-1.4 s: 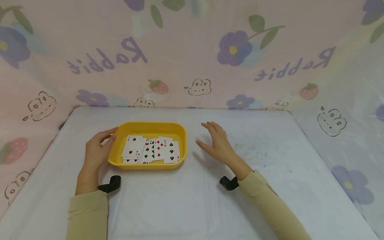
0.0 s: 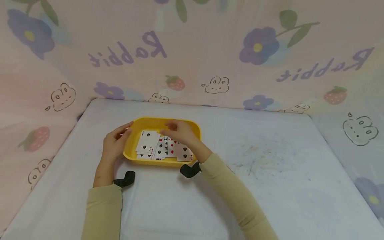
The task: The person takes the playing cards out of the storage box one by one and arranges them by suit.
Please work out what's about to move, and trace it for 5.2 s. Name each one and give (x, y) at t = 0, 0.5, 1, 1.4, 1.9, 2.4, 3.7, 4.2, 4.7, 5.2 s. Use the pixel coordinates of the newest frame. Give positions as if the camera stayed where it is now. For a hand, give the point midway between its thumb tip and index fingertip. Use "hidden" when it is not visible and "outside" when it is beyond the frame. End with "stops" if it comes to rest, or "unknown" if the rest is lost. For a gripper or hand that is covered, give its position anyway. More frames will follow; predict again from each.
six of spades card: (160, 148) (160, 148) (160, 148) (158, 148) (158, 148) (156, 149) (165, 128) (177, 124) (195, 119) (208, 118)
right hand: (164, 129) (158, 146) (159, 150) (163, 147) (164, 139) (157, 149) (172, 122) (184, 118) (204, 114) (217, 113)

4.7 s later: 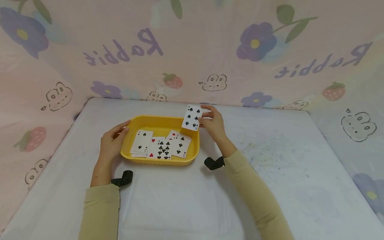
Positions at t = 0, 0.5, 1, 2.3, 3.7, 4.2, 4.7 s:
six of spades card: (192, 117) (206, 116) (213, 119) stops
right hand: (201, 112) (215, 111) (221, 114) (214, 111) (158, 117) (147, 125) (144, 132)

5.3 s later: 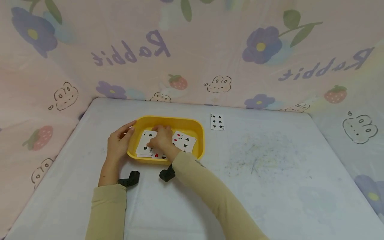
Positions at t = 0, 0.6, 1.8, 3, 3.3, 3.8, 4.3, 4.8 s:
two of spades card: (148, 141) (151, 133) (202, 125) (218, 139) stops
right hand: (151, 137) (156, 123) (205, 114) (221, 132) (221, 134) (211, 122) (173, 127) (159, 135)

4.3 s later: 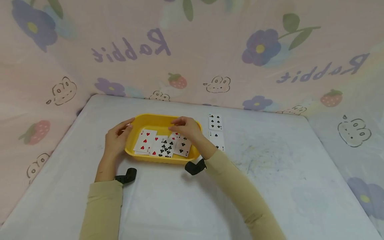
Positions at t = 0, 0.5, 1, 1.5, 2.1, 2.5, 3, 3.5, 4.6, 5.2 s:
seven of spades card: hidden hidden hidden hidden hidden (155, 137) (173, 129) (192, 128) (219, 158) (219, 166)
right hand: (172, 126) (157, 134) (151, 137) (150, 140) (150, 133) (156, 127) (176, 118) (193, 117) (218, 148) (220, 158)

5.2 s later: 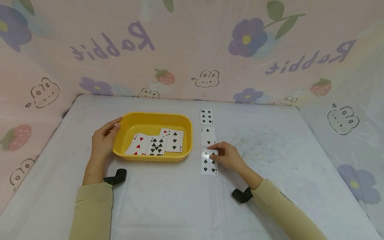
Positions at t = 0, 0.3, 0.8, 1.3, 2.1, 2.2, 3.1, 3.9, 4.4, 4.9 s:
three of hearts card: (139, 145) (139, 145) (139, 145) (139, 145) (139, 145) (139, 145) (145, 139) (169, 132) (194, 122) (218, 120)
right hand: (211, 154) (212, 153) (197, 138) (175, 128) (139, 134) (139, 136) (150, 130) (173, 122) (197, 112) (222, 111)

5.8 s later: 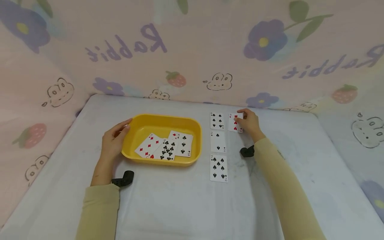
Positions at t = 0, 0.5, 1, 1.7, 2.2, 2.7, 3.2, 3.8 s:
four of hearts card: (152, 155) (152, 155) (152, 155) (152, 155) (152, 155) (152, 155) (162, 143) (176, 129)
ten of clubs card: (168, 150) (168, 150) (168, 150) (168, 150) (168, 150) (168, 156) (179, 152) (179, 152)
right hand: (239, 115) (227, 107) (190, 113) (163, 138) (169, 140) (158, 148) (163, 133) (177, 117)

